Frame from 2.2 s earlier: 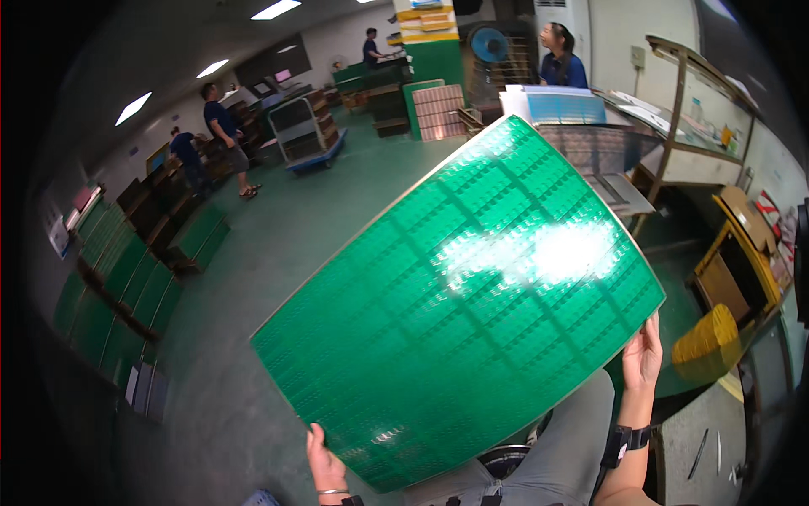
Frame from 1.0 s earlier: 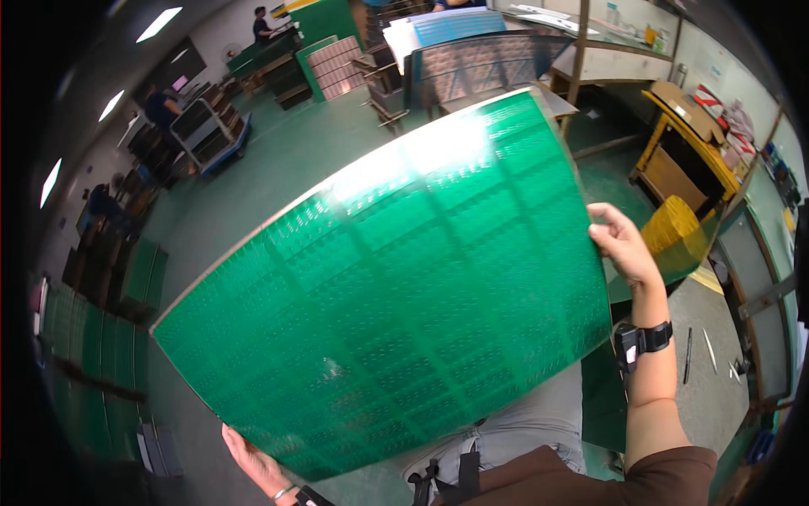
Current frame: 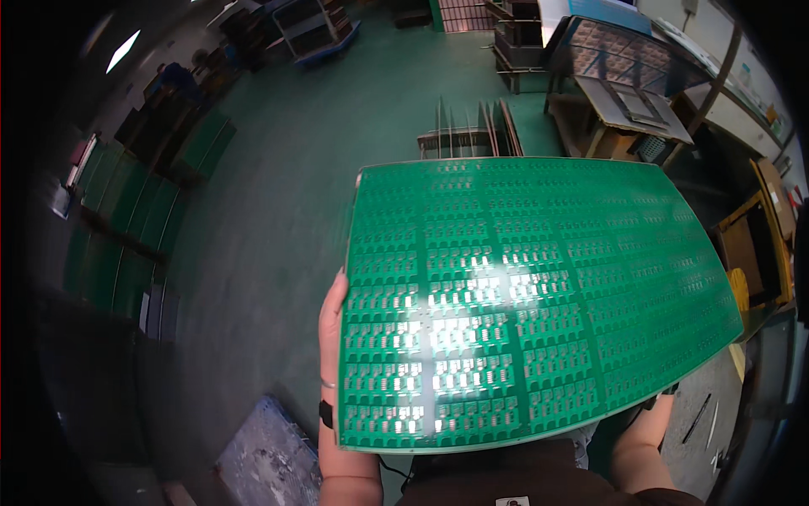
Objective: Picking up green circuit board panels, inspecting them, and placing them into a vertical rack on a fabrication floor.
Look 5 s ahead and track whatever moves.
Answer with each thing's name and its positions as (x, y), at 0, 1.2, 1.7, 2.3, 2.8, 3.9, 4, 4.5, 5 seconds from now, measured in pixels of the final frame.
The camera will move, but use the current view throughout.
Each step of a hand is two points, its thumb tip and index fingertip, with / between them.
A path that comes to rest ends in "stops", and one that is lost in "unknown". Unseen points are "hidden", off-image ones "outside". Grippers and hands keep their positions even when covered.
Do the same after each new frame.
green circuit board panel: (525, 297) (537, 236) (510, 208) (502, 239) (557, 168) (511, 186) (509, 184) (507, 179) (493, 185)
left hand: (344, 283)/(373, 261) (357, 314)/(350, 285) (309, 349)/(300, 328) (313, 349)/(308, 336) (366, 289)/(379, 291) (503, 299)/(515, 300) (500, 297)/(512, 299) (480, 318)/(483, 312) (486, 316)/(490, 311)
right hand: (701, 300)/(696, 282) (705, 314)/(698, 294) (658, 306)/(660, 274) (642, 296)/(641, 266) (597, 337)/(607, 275) (534, 231)/(536, 201) (528, 226)/(530, 200) (521, 185)/(524, 165) (501, 231)/(505, 208)

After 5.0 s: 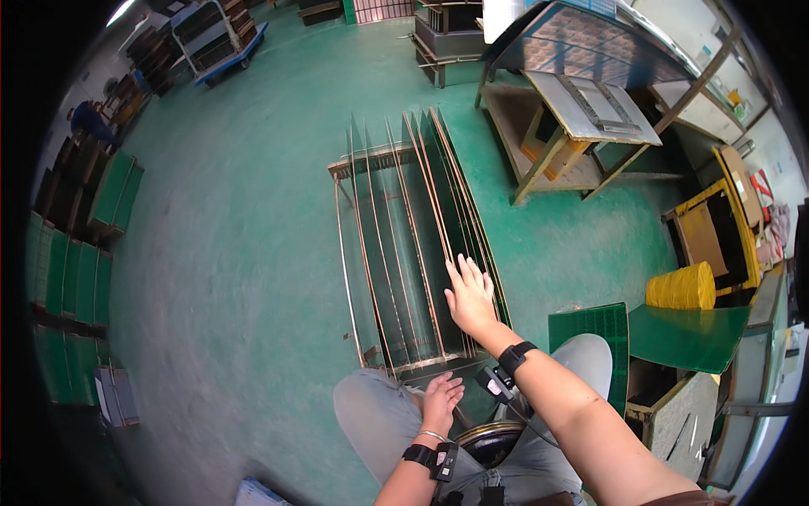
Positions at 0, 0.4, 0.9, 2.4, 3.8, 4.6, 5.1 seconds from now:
green circuit board panel: (453, 221) (453, 221) (456, 220) (486, 303) (472, 398) (514, 349) (516, 319)
right hand: (449, 292)/(452, 263) (450, 295)/(457, 259) (453, 299)/(459, 300) (725, 357)/(728, 322) (703, 269)/(704, 255) (691, 352)/(682, 333) (683, 367)/(680, 349)

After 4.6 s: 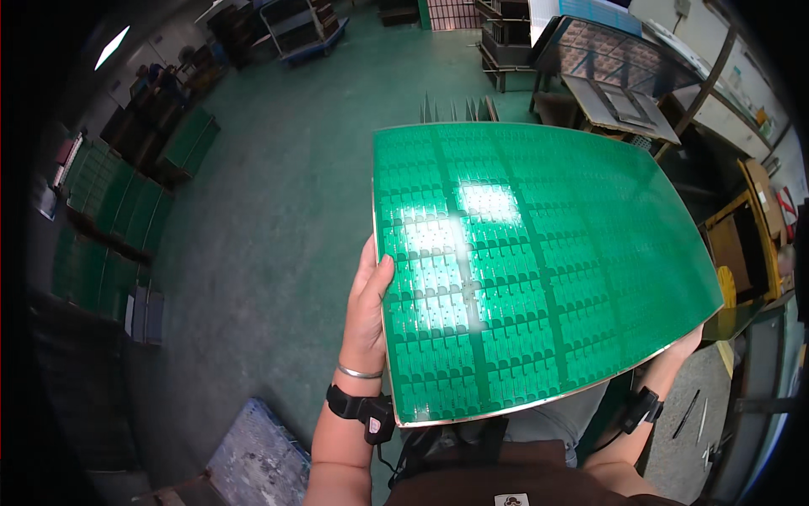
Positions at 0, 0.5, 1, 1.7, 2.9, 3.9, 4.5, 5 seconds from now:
green circuit board panel: (531, 266) (532, 230) (526, 215) (525, 211) (583, 180) (507, 185) (494, 192) (478, 187)
left hand: (390, 258)/(395, 228) (374, 308)/(360, 270) (310, 319)/(304, 299) (327, 313)/(332, 296) (474, 312)/(482, 307) (472, 312)/(478, 306) stops
right hand: (698, 311)/(689, 294) (688, 316)/(684, 298) (656, 323)/(660, 292) (634, 311)/(634, 276) (676, 220)/(680, 190) (531, 212)/(537, 188) (520, 191)/(520, 170) (476, 218)/(479, 203)

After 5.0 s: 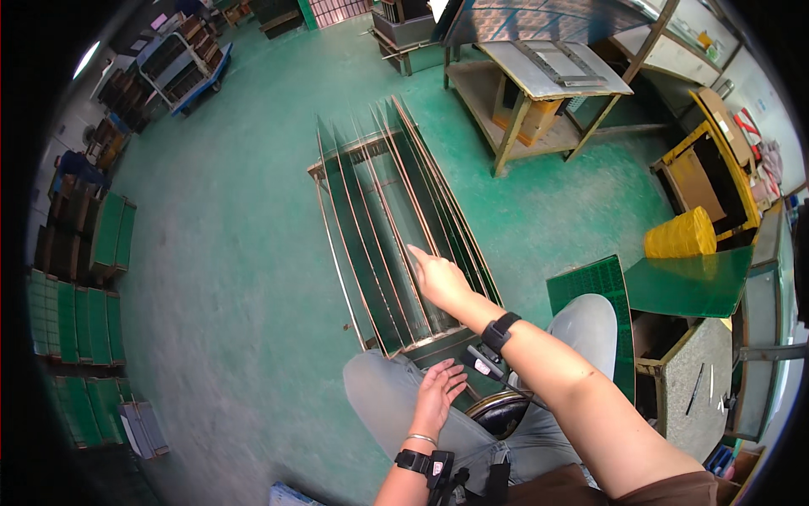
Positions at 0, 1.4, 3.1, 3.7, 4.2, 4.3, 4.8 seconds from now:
green circuit board panel: hidden (424, 200) (447, 253) (455, 318) (459, 297) stops
left hand: (446, 372)/(450, 362) (455, 365)/(461, 355) (302, 424)/(296, 400) (270, 447)/(274, 425) (259, 457)/(265, 430) (260, 459)/(262, 431) (263, 470)/(272, 443)
right hand: (420, 266)/(417, 244) (440, 257)/(442, 236) (681, 276)/(673, 246) (702, 318)/(704, 290) (689, 311)/(692, 287) stops

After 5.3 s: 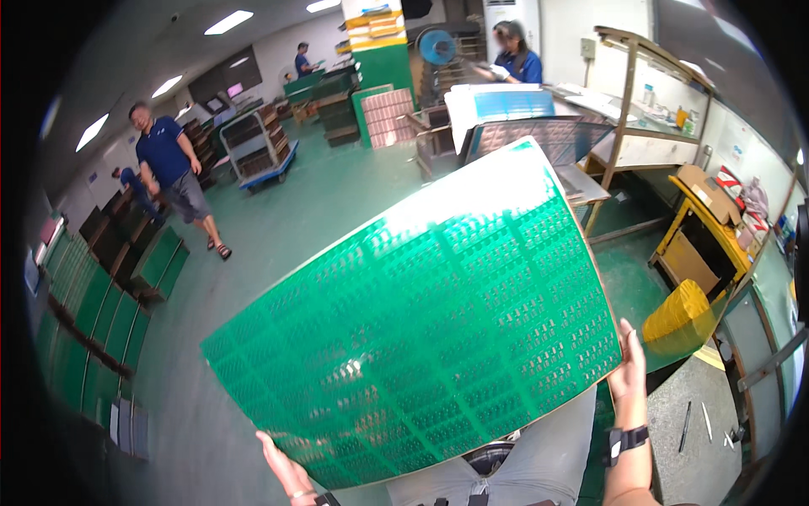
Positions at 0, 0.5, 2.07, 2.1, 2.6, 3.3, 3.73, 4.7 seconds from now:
green circuit board panel: (436, 329) (417, 344) (481, 341) (481, 341) (498, 321) (469, 312) (460, 301) (510, 257)
left hand: (258, 432)/(272, 420) (253, 414)/(264, 404) (355, 387)/(347, 358) (354, 389)/(345, 360) (325, 393)/(319, 375) (288, 419)/(294, 410) (284, 423)/(290, 417) (365, 377)/(375, 370)
right hand: (635, 330)/(618, 320) (608, 279)/(603, 266) (643, 344)/(635, 331) (643, 346)/(635, 331) (623, 362)/(623, 339) (575, 385)/(574, 355) (575, 395)/(576, 354) (601, 356)/(587, 334)

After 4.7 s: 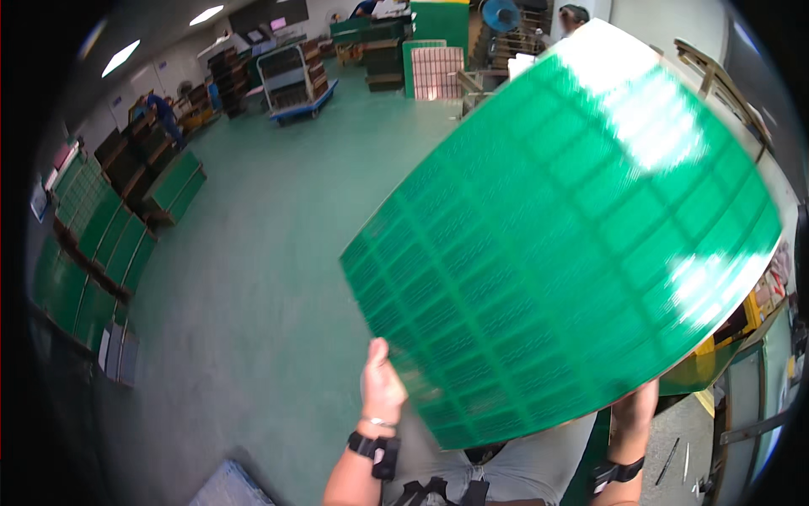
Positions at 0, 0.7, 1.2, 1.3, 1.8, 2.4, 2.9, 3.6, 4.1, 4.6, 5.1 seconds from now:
green circuit board panel: (562, 247) (536, 259) (483, 269) (481, 267) (476, 265) (457, 267) (457, 267) (457, 267) hidden hidden hidden
green circuit board panel: hidden hidden hidden hidden hidden hidden hidden (476, 261) (524, 236) (543, 213) (537, 287)
left hand: (378, 341)/(390, 335) (489, 367)/(511, 367) (472, 374)/(487, 376) (468, 376)/(481, 379) (453, 391)/(459, 386) stops
right hand: (634, 377)/(624, 349) (547, 355)/(551, 335) (503, 309)/(500, 288) (500, 294)/(498, 270) (493, 284)/(492, 262) (463, 305)/(462, 286) (481, 322)/(479, 303) (471, 323)/(476, 323) (605, 292)/(598, 285) (601, 386)/(590, 360) (706, 362)/(706, 334)

